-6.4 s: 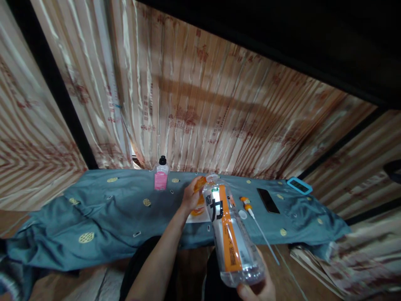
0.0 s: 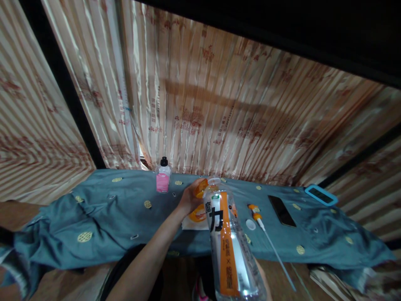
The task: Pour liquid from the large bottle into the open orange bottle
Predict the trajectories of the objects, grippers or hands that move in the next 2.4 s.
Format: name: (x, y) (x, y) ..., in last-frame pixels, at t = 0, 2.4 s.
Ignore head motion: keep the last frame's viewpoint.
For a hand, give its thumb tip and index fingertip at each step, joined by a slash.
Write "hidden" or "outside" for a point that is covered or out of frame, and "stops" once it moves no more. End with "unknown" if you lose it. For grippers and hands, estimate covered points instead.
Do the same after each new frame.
right hand: (247, 251)/(235, 249) (262, 272)/(243, 254)

